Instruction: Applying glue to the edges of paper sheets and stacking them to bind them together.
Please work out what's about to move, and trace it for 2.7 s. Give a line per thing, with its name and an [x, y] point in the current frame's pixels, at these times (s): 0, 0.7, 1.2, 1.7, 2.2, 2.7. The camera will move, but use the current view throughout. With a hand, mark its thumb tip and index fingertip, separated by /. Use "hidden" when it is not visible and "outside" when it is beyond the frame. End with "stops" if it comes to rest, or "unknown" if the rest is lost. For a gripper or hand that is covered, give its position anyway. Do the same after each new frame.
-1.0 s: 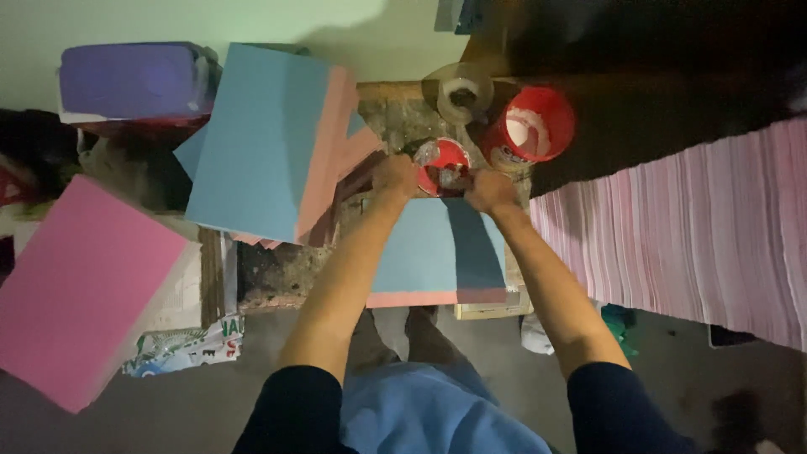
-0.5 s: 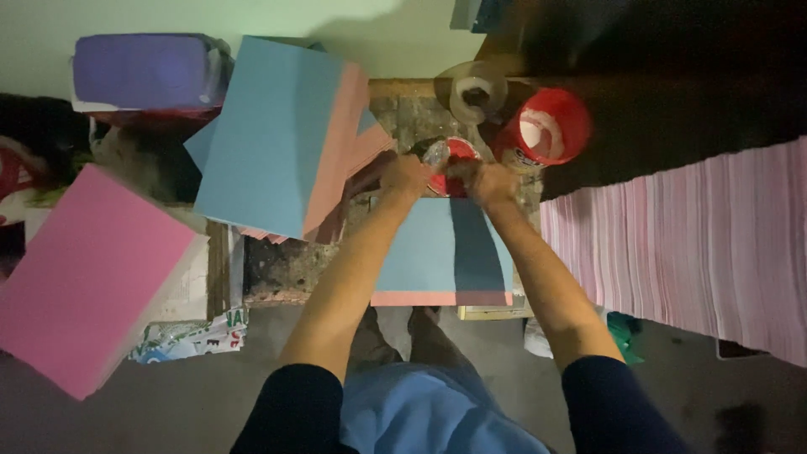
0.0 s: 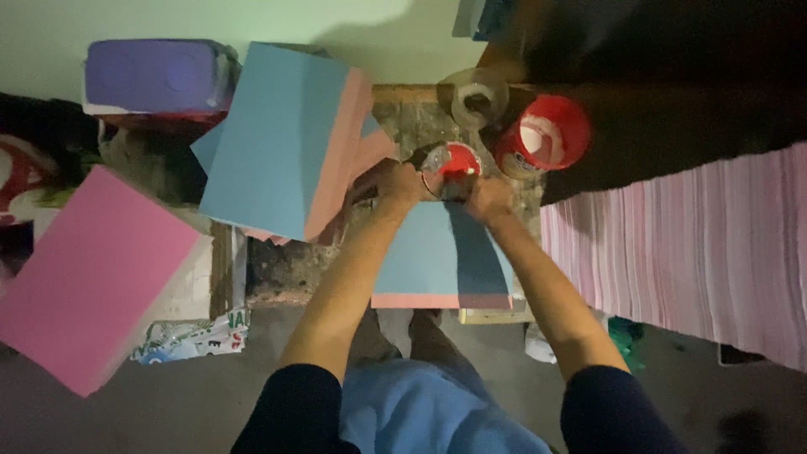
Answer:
wooden-handled glue brush: [463, 188] [494, 227] [487, 260] [402, 312] [469, 313] [464, 320]
left hand: [421, 175]/[413, 187] [425, 194]/[413, 189] [381, 218]/[377, 189] [383, 275]/[386, 238] [373, 283]/[386, 256] [368, 279]/[384, 258]
right hand: [476, 198]/[478, 201] [502, 231]/[495, 237] [497, 273]/[497, 267] [413, 315]/[412, 315] [484, 323]/[471, 318] [475, 331]/[485, 322]

